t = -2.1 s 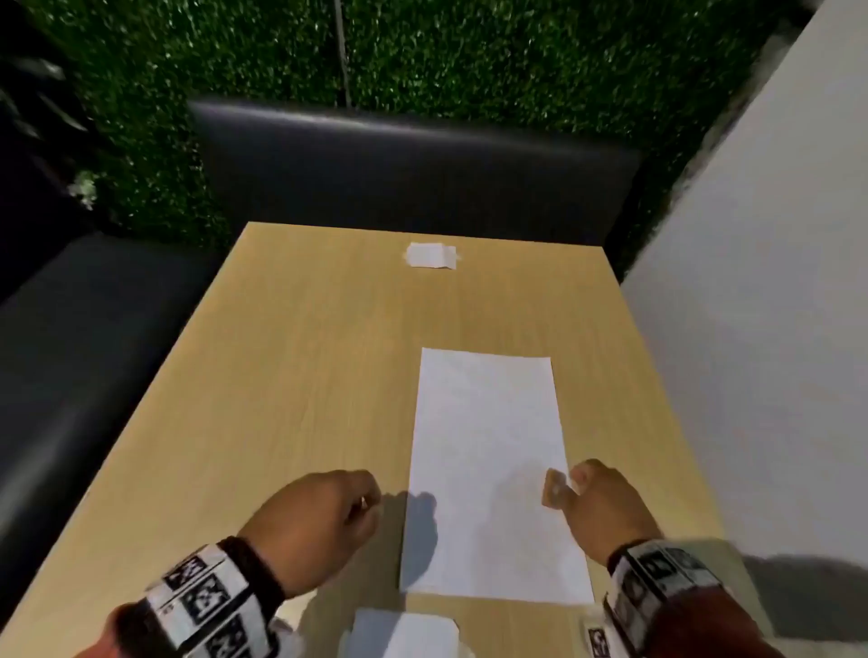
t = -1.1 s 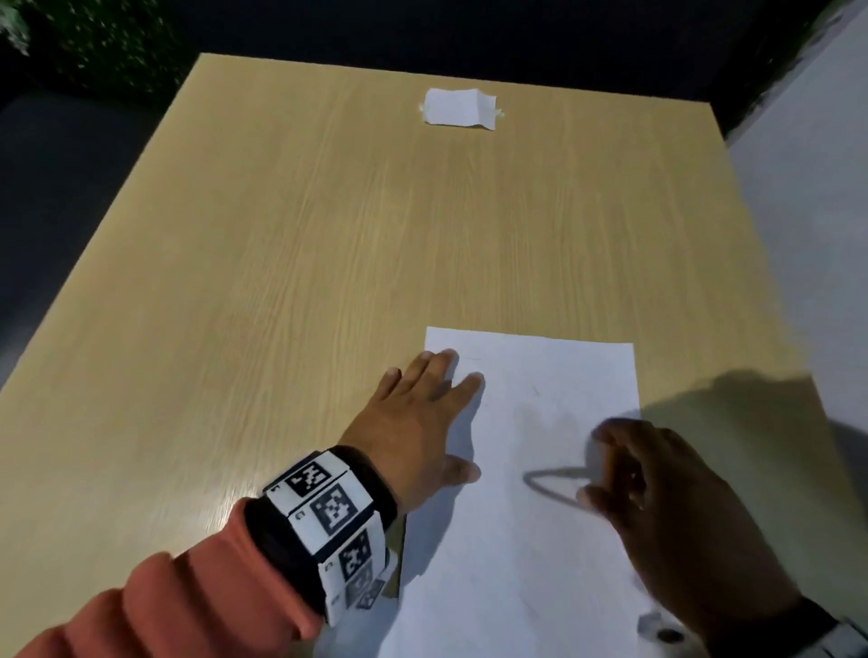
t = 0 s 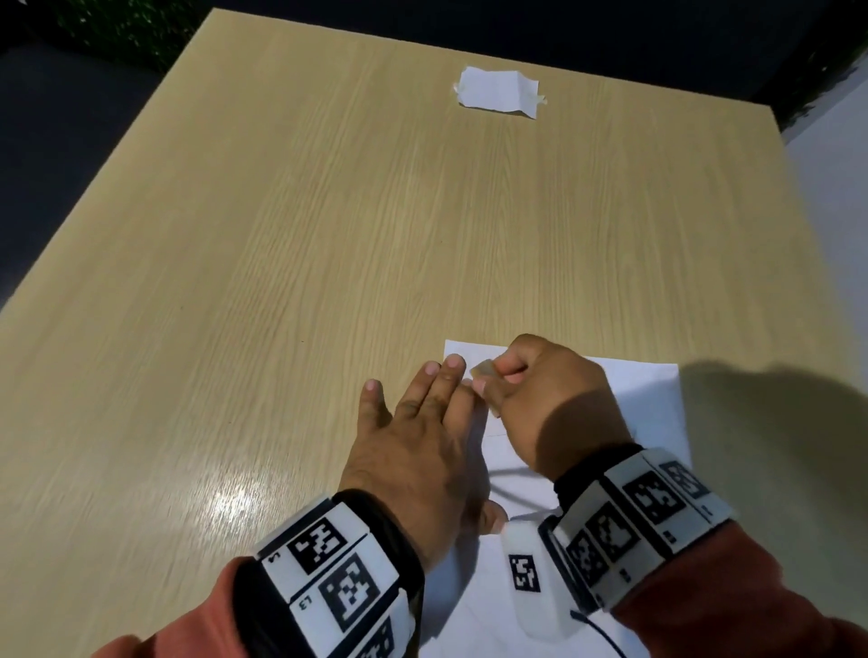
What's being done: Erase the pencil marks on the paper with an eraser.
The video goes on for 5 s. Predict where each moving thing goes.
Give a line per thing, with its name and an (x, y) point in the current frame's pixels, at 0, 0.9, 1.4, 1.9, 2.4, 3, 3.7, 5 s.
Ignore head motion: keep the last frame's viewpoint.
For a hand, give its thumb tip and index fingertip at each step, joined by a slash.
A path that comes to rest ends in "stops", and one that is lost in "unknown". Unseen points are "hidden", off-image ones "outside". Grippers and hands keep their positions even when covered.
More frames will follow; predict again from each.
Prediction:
small tan eraser: (486, 374) (520, 369) (504, 372) (502, 364) (541, 351) (504, 364) (558, 370) (549, 406)
left hand: (498, 499)/(470, 365) (508, 508)/(465, 373) (505, 509)/(464, 372) (503, 507)/(467, 377) (507, 514)/(463, 375) (513, 521)/(474, 366) (511, 517)/(483, 364) (550, 517)/(502, 364)
right hand: (478, 367)/(497, 377) (506, 345)/(527, 362) (496, 363)/(502, 365) (505, 360)/(502, 357) (542, 343)/(549, 345) (489, 351)/(510, 361) (545, 357)/(559, 371) (542, 387)/(558, 401)

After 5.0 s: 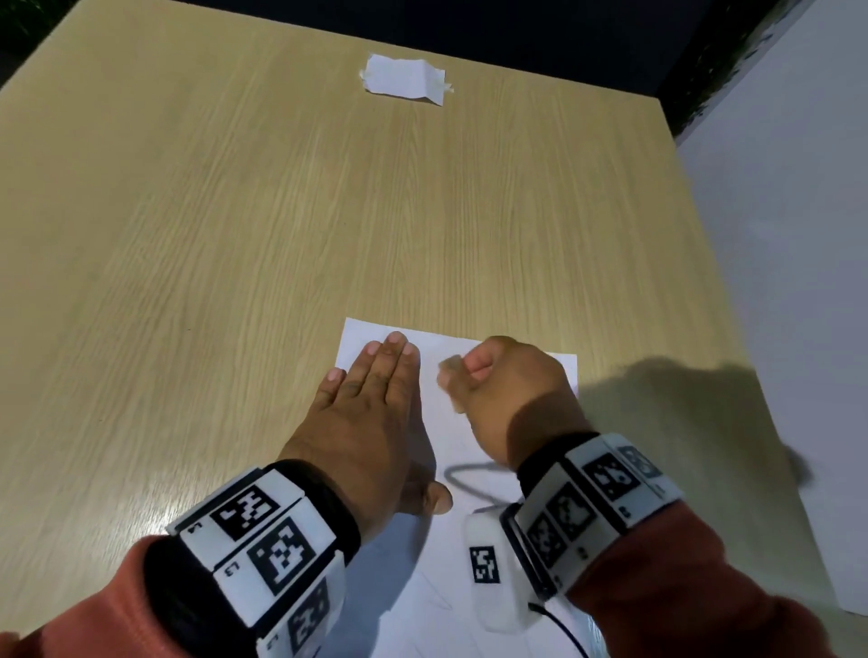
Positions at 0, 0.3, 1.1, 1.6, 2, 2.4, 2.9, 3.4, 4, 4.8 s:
small tan eraser: (454, 380) (505, 375) (471, 369) (499, 390) (521, 399) (462, 402) (456, 398) (372, 430) (466, 419) (380, 440)
left hand: (454, 488)/(404, 340) (458, 488)/(404, 341) (457, 488)/(403, 339) (456, 488)/(405, 340) (452, 476)/(395, 332) (388, 479)/(344, 329) (388, 488)/(345, 341) (389, 488)/(346, 342) (392, 490)/(346, 342) (394, 493)/(350, 343)
right hand: (445, 360)/(464, 375) (492, 349)/(510, 368) (464, 343)/(480, 362) (495, 362)/(509, 400) (521, 374)/(538, 419) (451, 373)/(468, 392) (437, 368)/(460, 396) (366, 414)/(387, 428) (451, 388)/(473, 416) (374, 415)/(401, 437)

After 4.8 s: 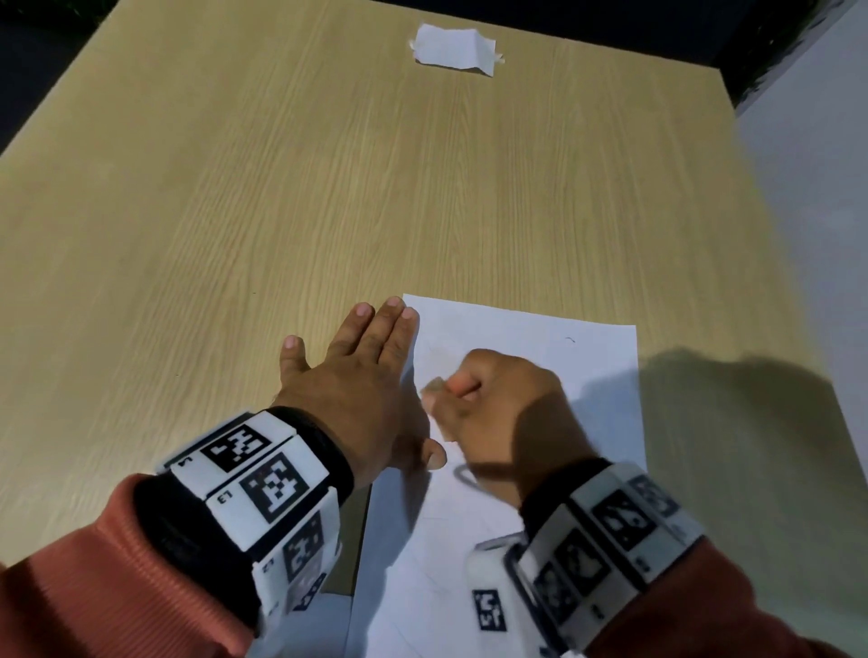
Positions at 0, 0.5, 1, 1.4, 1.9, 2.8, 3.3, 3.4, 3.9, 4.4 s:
small tan eraser: (439, 404) (497, 396) (448, 353) (430, 355) (467, 364) (442, 363) (510, 377) (530, 375) (537, 385) (496, 386)
left hand: (452, 456)/(408, 310) (451, 457)/(406, 312) (447, 455)/(406, 310) (435, 456)/(403, 310) (451, 455)/(415, 313) (452, 489)/(413, 322) stops
right hand: (434, 380)/(460, 402) (487, 368)/(511, 395) (437, 325)/(463, 350) (420, 327)/(444, 344) (456, 336)/(480, 363) (436, 331)/(450, 357) (508, 348)/(524, 387) (524, 343)/(545, 392) (528, 362)/(546, 403) (491, 354)/(507, 390)

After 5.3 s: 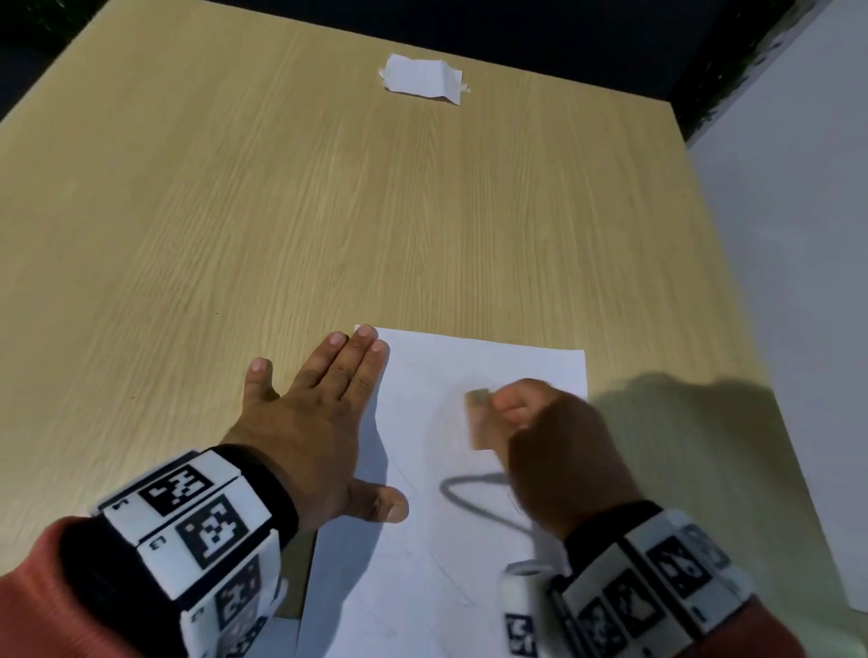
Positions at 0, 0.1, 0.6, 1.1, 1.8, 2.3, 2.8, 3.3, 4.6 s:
small tan eraser: (479, 418) (443, 431) (487, 437) (525, 391) (470, 414) (532, 429) (548, 442) (552, 421) (466, 461)
left hand: (415, 507)/(375, 341) (416, 509)/(375, 341) (419, 511)/(377, 342) (419, 510)/(375, 344) (418, 510)/(377, 343) (430, 507)/(383, 338) (433, 512)/(383, 340) (433, 510)/(381, 339) (420, 513)/(379, 329)
right hand: (473, 390)/(491, 426) (438, 405)/(459, 434) (477, 407)/(499, 438) (523, 368)/(539, 405) (467, 380)/(488, 416) (526, 402)/(542, 437) (543, 409)/(565, 452) (550, 387)/(567, 432) (457, 434)/(482, 472)

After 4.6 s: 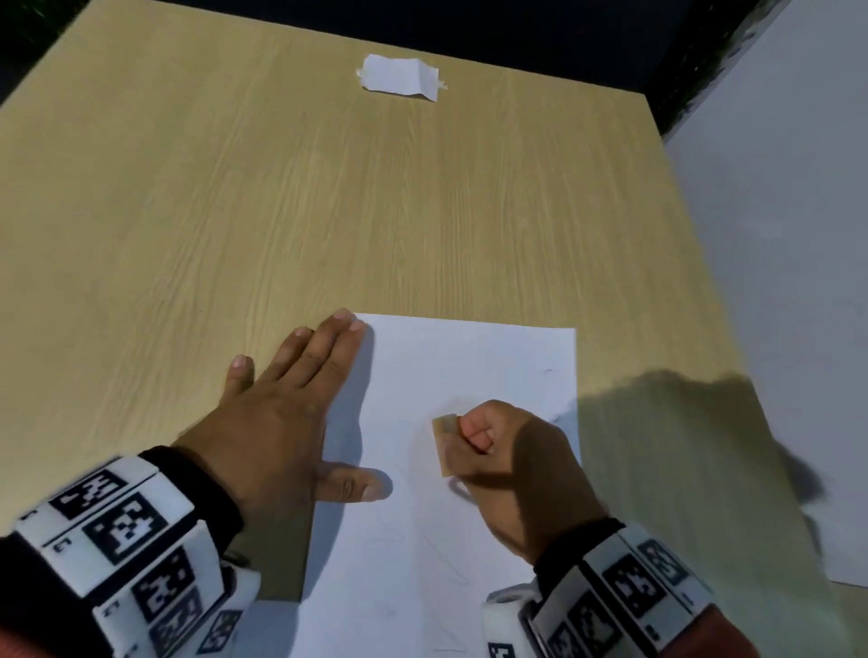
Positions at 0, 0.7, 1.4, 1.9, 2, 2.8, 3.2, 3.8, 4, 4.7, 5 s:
white paper sheet with pencil marks: (454, 497) (454, 497) (454, 497) (454, 497) (454, 497) (472, 480) (443, 490) (443, 490) (443, 490) (443, 490) (406, 491)
small tan eraser: (448, 445) (436, 436) (412, 463) (469, 458) (414, 470) (396, 446) (373, 448) (476, 447) (364, 491) (484, 466) (440, 465)
left hand: (399, 492)/(358, 320) (372, 537)/(352, 377) (375, 541)/(355, 380) (380, 542)/(353, 378) (380, 540)/(350, 377) (377, 548)/(361, 382) (368, 574)/(361, 378) (366, 581)/(359, 382) (363, 575)/(358, 380) (360, 568)/(356, 372) (424, 560)/(374, 379)
right hand: (437, 420)/(464, 456) (424, 398)/(455, 445) (399, 435)/(448, 483) (458, 425)/(493, 475) (395, 449)/(439, 492) (386, 418)/(411, 456) (362, 419)/(391, 457) (466, 413)/(488, 450) (367, 482)/(403, 511) (477, 446)/(498, 482) (431, 444)/(466, 492)

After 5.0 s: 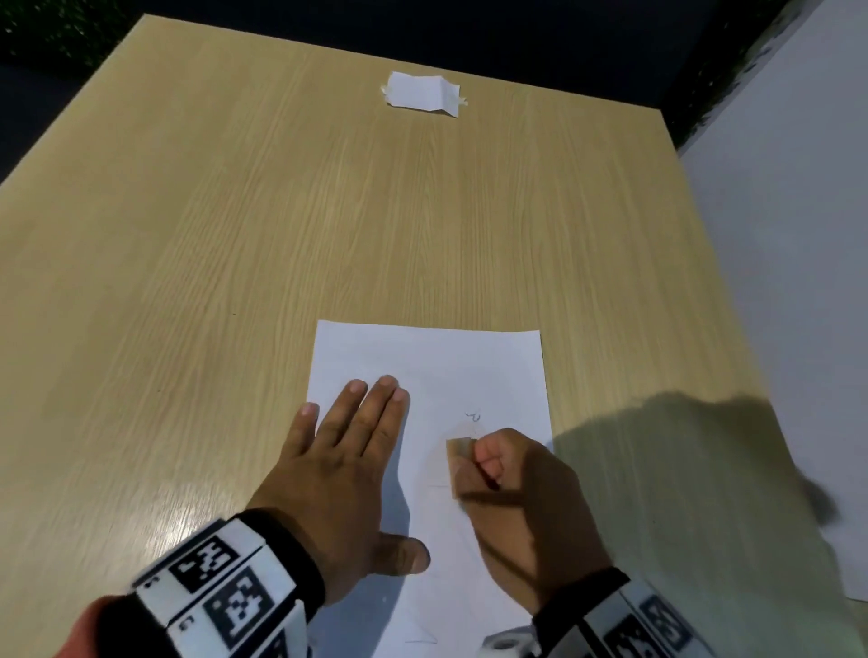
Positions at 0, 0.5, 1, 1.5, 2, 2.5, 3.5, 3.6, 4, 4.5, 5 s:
small tan eraser: (461, 465) (447, 485) (431, 502) (502, 467) (505, 452) (423, 511) (512, 420) (478, 464) (419, 519) (479, 475) (502, 466)
left hand: (446, 555)/(398, 381) (435, 560)/(397, 390) (436, 561)/(397, 390) (439, 562)/(396, 390) (442, 557)/(393, 387) (441, 557)/(389, 383) (439, 550)/(380, 416) (439, 548)/(385, 412) (438, 549)/(383, 408) (441, 539)/(382, 410) (443, 544)/(388, 405)
right hand: (453, 445)/(486, 492) (438, 467)/(475, 513) (424, 492)/(467, 521) (484, 449)/(537, 487) (491, 428)/(530, 459) (419, 507)/(454, 520) (507, 416)/(548, 438) (475, 452)/(521, 470) (423, 515)/(451, 531) (462, 459)/(519, 497) (490, 444)/(532, 480)

